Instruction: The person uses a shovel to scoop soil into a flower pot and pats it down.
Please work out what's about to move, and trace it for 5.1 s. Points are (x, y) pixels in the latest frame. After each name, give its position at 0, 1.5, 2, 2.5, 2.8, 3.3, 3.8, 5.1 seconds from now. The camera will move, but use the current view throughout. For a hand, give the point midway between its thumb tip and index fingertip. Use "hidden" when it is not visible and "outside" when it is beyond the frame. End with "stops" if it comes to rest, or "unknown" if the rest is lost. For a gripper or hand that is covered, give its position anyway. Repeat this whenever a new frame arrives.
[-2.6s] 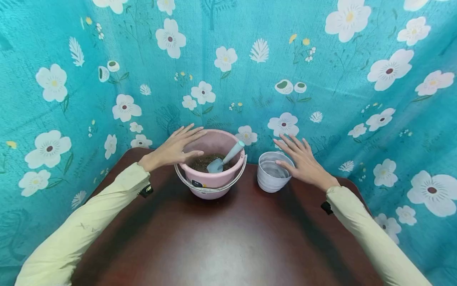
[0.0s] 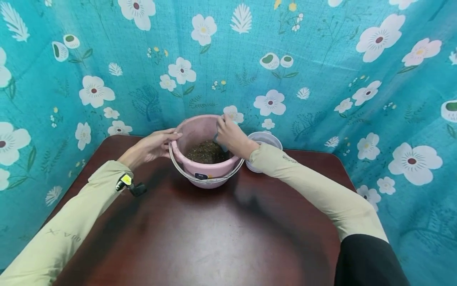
light blue plastic shovel: (221, 142) (215, 144) (215, 135) (222, 131) (229, 129) (244, 127) (262, 122) (281, 131)
right hand: (229, 132) (226, 143) (230, 134) (238, 131) (244, 128) (260, 127) (279, 122) (300, 124)

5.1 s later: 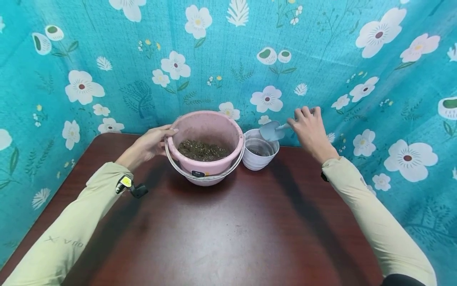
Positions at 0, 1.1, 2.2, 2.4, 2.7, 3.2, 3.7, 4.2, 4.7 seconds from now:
light blue plastic shovel: (278, 129) (212, 145) (203, 148) (203, 148) (202, 146) (203, 141) (215, 131) (224, 125) (240, 122)
right hand: (297, 121) (224, 137) (217, 147) (218, 146) (217, 144) (218, 140) (231, 130) (242, 125) (258, 123)

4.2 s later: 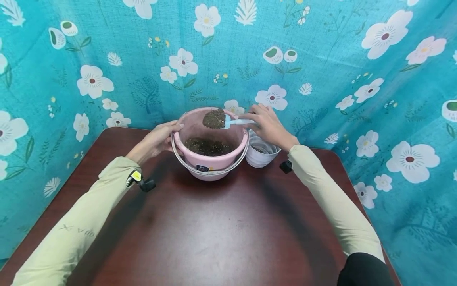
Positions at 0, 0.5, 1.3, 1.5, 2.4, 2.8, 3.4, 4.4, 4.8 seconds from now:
light blue plastic shovel: (228, 122) (245, 119) (274, 122) (278, 127) (281, 128) (265, 108) hidden (211, 142) (211, 143)
right hand: (246, 122) (263, 121) (290, 125) (294, 128) (302, 123) (283, 110) unknown

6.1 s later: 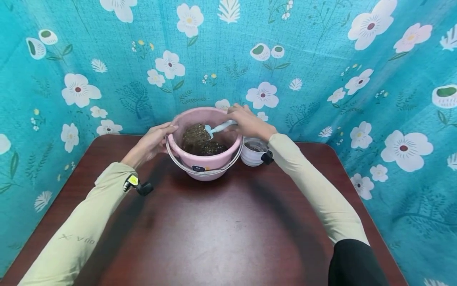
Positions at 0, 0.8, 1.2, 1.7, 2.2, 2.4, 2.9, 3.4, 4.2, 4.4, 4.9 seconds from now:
light blue plastic shovel: (210, 131) (227, 120) (245, 114) (267, 119) (272, 126) (273, 124) (264, 103) (228, 119) (218, 148) (217, 149) (206, 146)
right hand: (226, 128) (243, 119) (264, 114) (283, 121) (289, 121) (290, 116) (284, 101) (244, 112) (225, 141) (225, 143) (216, 139)

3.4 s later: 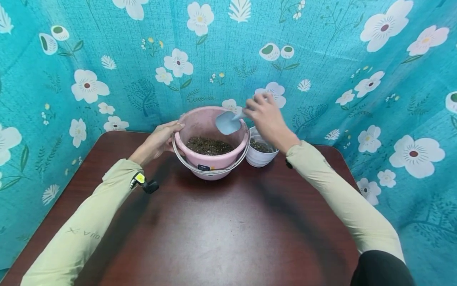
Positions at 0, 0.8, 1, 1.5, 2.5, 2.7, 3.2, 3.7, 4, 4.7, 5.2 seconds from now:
light blue plastic shovel: (235, 119) (224, 147) (222, 148) (212, 145) (211, 139) (217, 136) (225, 128) (238, 121) (245, 118) (273, 116) (282, 126)
right hand: (252, 113) (231, 141) (231, 143) (222, 139) (225, 136) (229, 132) (240, 125) (252, 119) (260, 117) (288, 116) (298, 124)

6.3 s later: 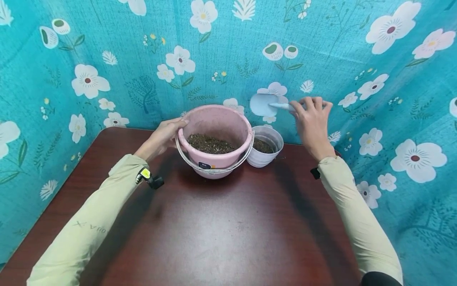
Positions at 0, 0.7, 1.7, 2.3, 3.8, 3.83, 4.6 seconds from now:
light blue plastic shovel: (275, 105) (214, 133) (212, 138) (211, 143) (212, 137) (213, 134) (236, 122)
right hand: (294, 105) (227, 122) (224, 132) (224, 138) (226, 134) (227, 133) (252, 121)

